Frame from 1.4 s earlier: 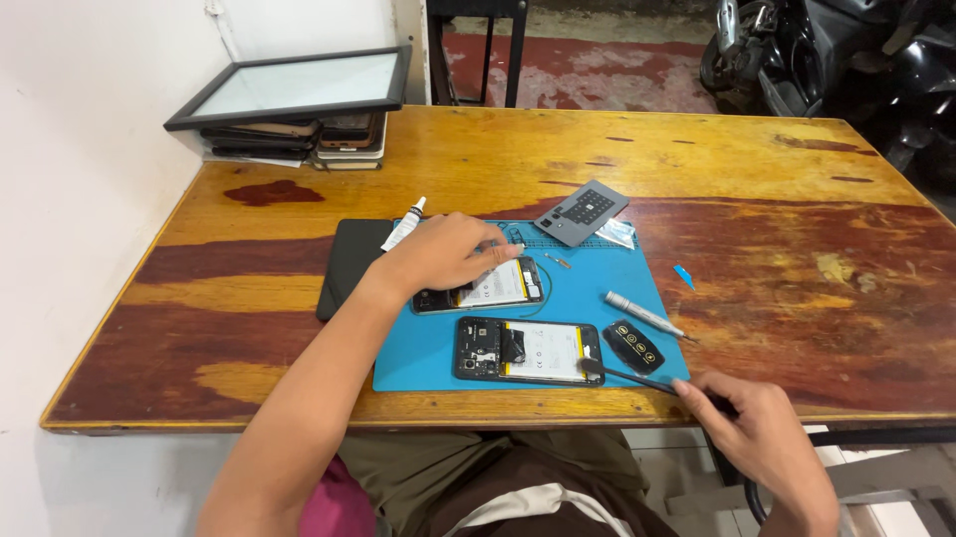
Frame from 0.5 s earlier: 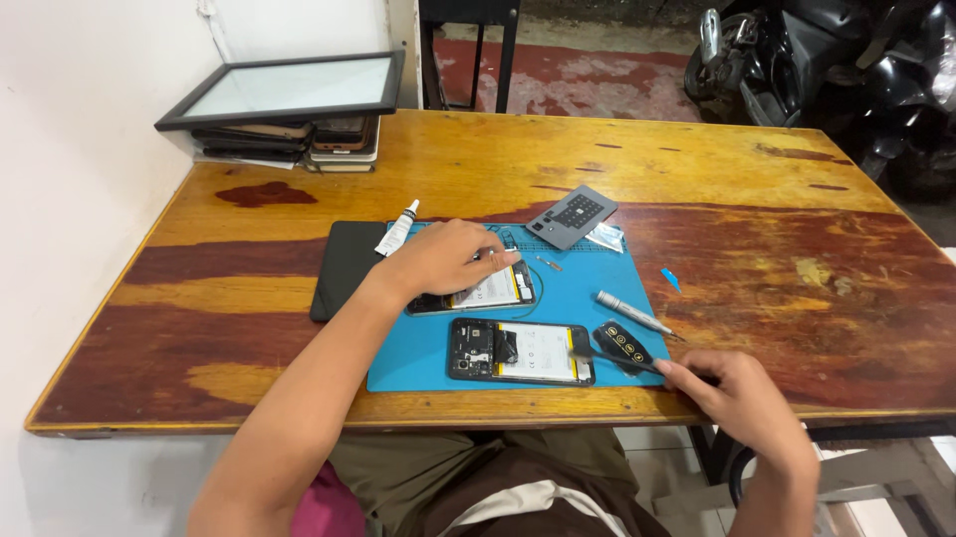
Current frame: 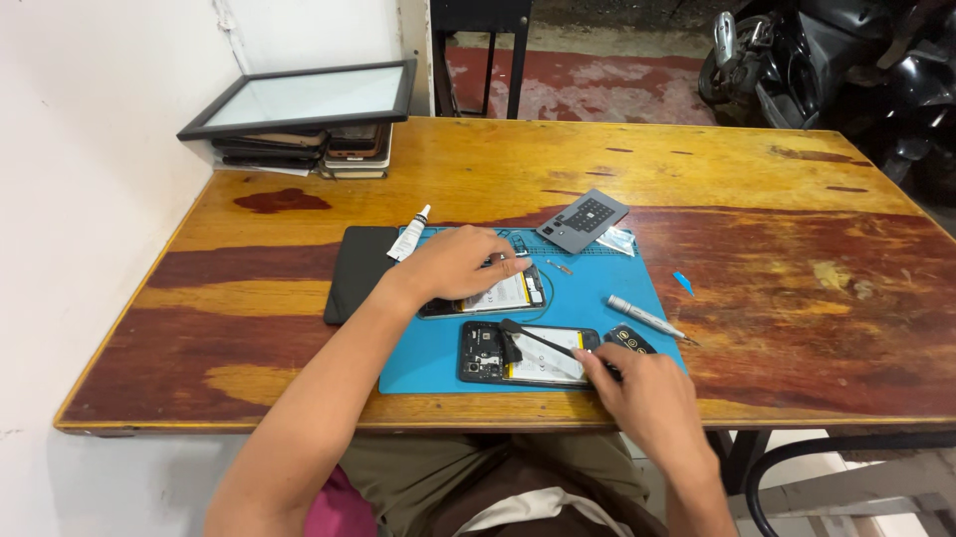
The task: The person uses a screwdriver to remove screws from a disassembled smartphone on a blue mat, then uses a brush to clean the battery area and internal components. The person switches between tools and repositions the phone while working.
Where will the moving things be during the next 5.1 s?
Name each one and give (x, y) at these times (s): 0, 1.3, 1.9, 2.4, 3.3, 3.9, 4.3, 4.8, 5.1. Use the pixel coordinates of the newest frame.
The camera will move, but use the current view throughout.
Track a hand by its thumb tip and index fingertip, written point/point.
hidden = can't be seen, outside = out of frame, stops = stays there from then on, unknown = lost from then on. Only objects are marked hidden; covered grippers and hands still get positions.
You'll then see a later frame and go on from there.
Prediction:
black cleaning brush: (562, 349) (648, 371) (646, 394) (644, 396) (563, 371) (561, 373) (540, 339) (529, 339) (560, 356)
left hand: (526, 267)/(509, 270) (524, 286)/(510, 265) (505, 371)/(513, 262) (509, 376)/(518, 259) (525, 323)/(523, 259) (524, 309)/(525, 258) (510, 280)/(525, 261) (509, 288)/(522, 260) (509, 290)/(520, 262)
right hand: (584, 358)/(600, 365) (667, 383)/(691, 397) (663, 393)/(689, 413) (656, 393)/(678, 408) (579, 372)/(595, 375) (585, 375)/(600, 379) (554, 344)/(570, 346) (545, 345)/(565, 351) (571, 359)/(590, 363)

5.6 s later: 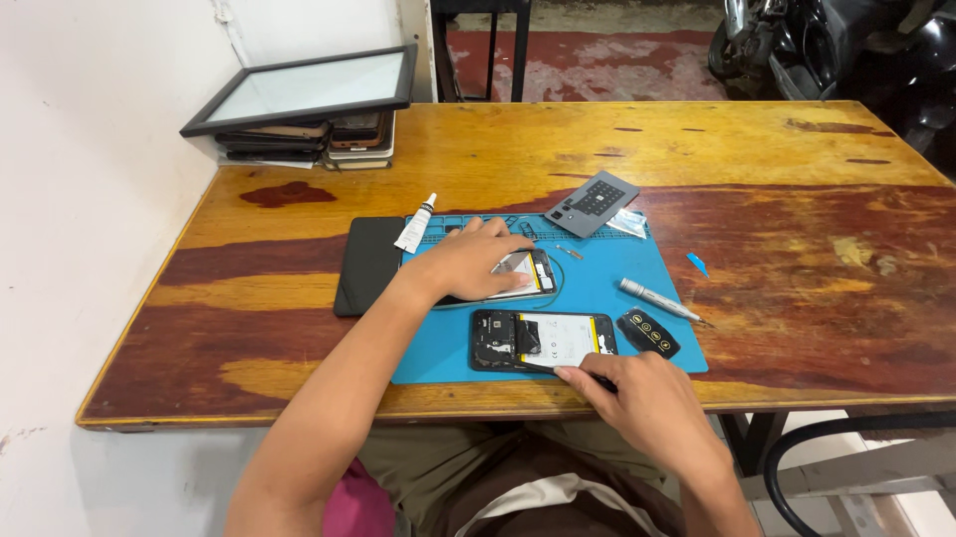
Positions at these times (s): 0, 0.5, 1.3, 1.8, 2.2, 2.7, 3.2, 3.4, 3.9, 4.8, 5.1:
black cleaning brush: (547, 368) (672, 369) (662, 371) (643, 341) (666, 382) (644, 391) (550, 376) (526, 373) (530, 324) (669, 393) (641, 339)
left hand: (526, 285)/(530, 246) (527, 285)/(531, 246) (522, 290)/(525, 249) (523, 290)/(526, 250) (525, 290)/(528, 247) (525, 291)/(526, 248) (525, 291)/(526, 248) (526, 292)/(527, 247) (522, 280)/(529, 246) (521, 288)/(526, 247) (528, 326)/(523, 245)
right hand: (564, 371)/(576, 367) (690, 372)/(709, 380) (681, 375)/(703, 389) (663, 349)/(677, 364) (682, 384)/(707, 401) (661, 392)/(681, 404) (571, 383)/(584, 380) (546, 378)/(561, 377) (547, 330)/(566, 333) (687, 397)/(703, 398) (660, 347)/(677, 363)

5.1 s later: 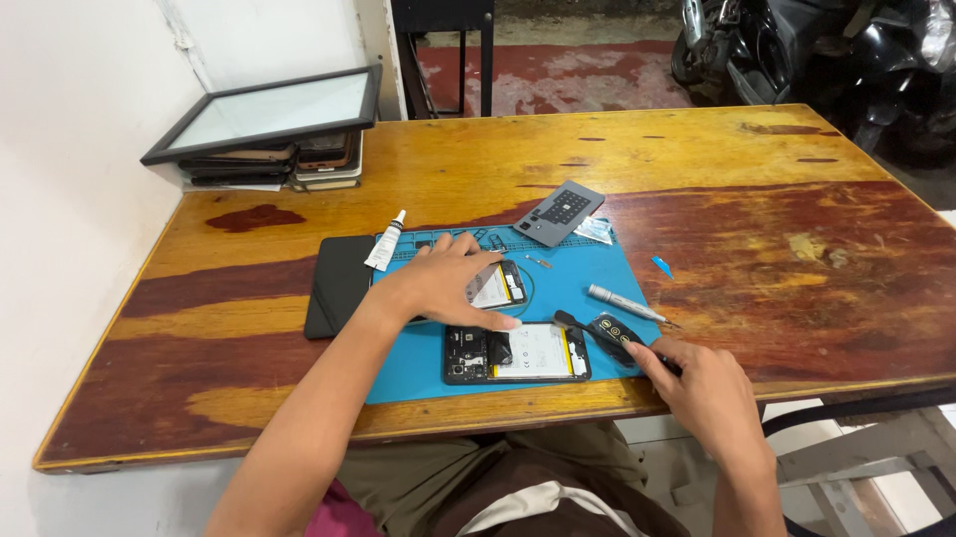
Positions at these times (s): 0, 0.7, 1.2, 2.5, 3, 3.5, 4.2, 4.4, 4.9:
black cleaning brush: (615, 342) (616, 342) (594, 342) (561, 337) (556, 348) (555, 361) (507, 337) (501, 349) (538, 341)
left hand: (505, 336)/(497, 256) (502, 362)/(498, 258) (495, 358)/(495, 258) (512, 328)/(504, 255) (477, 351)/(501, 260) (463, 348)/(499, 260) (446, 315)/(491, 266) (461, 306)/(487, 261) (496, 304)/(497, 259)
right hand: (634, 349)/(652, 363) (633, 346)/(649, 350) (611, 346)/(628, 350) (578, 342)/(596, 350) (576, 351)/(591, 355) (572, 359)/(594, 366) (523, 339)/(541, 343) (518, 355)/(542, 361) (554, 347)/(573, 351)

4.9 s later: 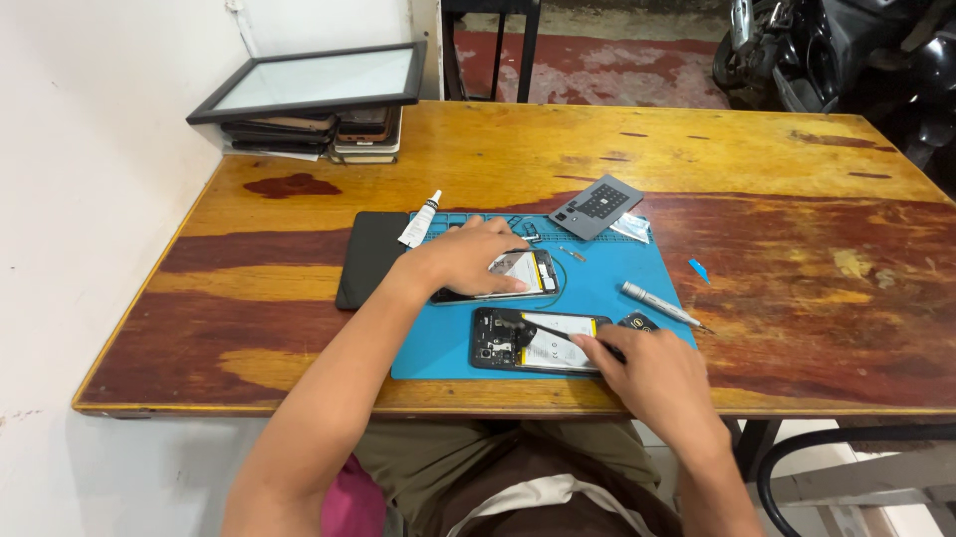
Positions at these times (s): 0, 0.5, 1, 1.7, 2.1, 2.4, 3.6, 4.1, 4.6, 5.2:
black cleaning brush: (562, 334) (560, 330) (544, 337) (535, 353) (600, 377) (601, 379) (670, 400) (574, 382) (658, 348) (586, 333)
left hand: (520, 294)/(524, 249) (517, 293)/(522, 249) (518, 294)/(523, 249) (518, 294)/(523, 248) (519, 292)/(523, 251) (524, 306)/(523, 249) (518, 356)/(517, 249) stops
right hand: (578, 342)/(595, 348) (577, 337)/(596, 345) (559, 340)/(578, 346) (555, 361)/(574, 362) (618, 380)/(641, 383) (619, 382)/(637, 382) (686, 403)/(711, 417) (595, 389)/(607, 389) (672, 354)/(696, 368) (600, 340)/(618, 340)

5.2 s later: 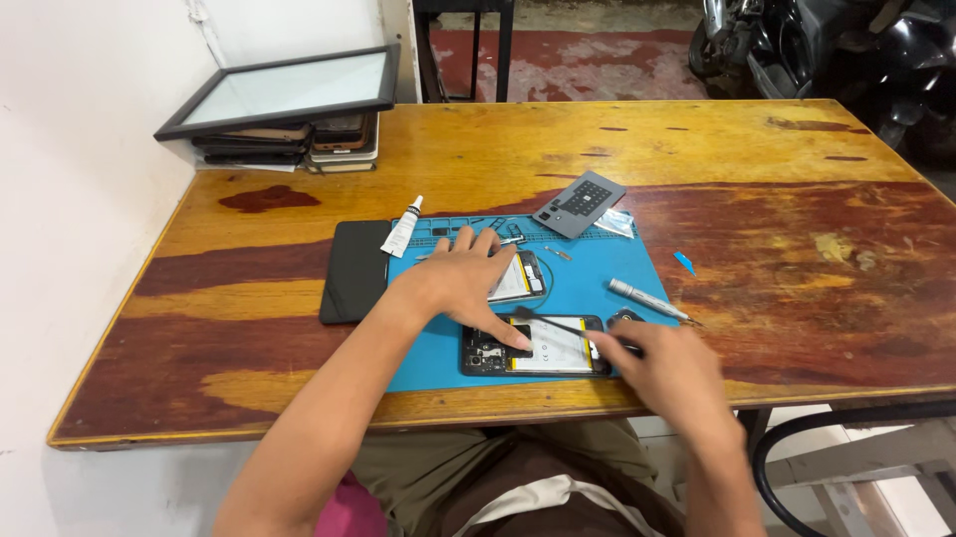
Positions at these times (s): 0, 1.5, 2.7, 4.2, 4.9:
black cleaning brush: (577, 331) (586, 384) (575, 383) (559, 356) (629, 322)
left hand: (516, 357)/(508, 248) (516, 358)/(509, 249) (514, 358)/(507, 249) (511, 289)/(510, 249) (517, 283)/(517, 248)
right hand: (591, 337)/(609, 336) (599, 386)/(618, 389) (590, 387)/(605, 394) (571, 357)/(594, 357) (634, 328)/(645, 333)

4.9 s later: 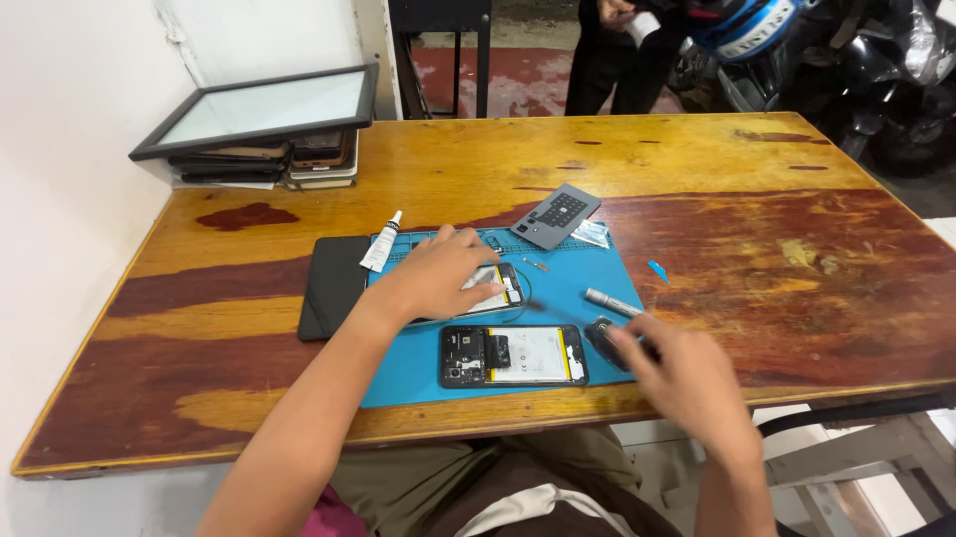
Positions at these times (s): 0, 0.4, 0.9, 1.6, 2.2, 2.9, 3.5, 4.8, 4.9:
black cleaning brush: (597, 328) (604, 295) (587, 307) (571, 299) (571, 299) (571, 299) (571, 299) (571, 299) hidden
silver precision screwdriver: (615, 304) (615, 304) (606, 305) (637, 265) (587, 292) (587, 294) (576, 293) (602, 289) (602, 287)
left hand: (498, 294)/(498, 260) (505, 375)/(495, 320) (505, 393)/(503, 319) (515, 401)/(499, 322) (519, 397)/(503, 323) (521, 393)/(502, 323) (521, 389)/(501, 324) (555, 342)/(538, 311) (554, 356)/(556, 317)
right hand: (612, 335)/(624, 339) (630, 310)/(637, 301) (621, 307)/(629, 302) (642, 277)/(639, 267) (604, 296)/(635, 264) (584, 296)/(607, 274) (570, 310)/(583, 283) (563, 301)/(573, 281) (562, 301)/(571, 281)

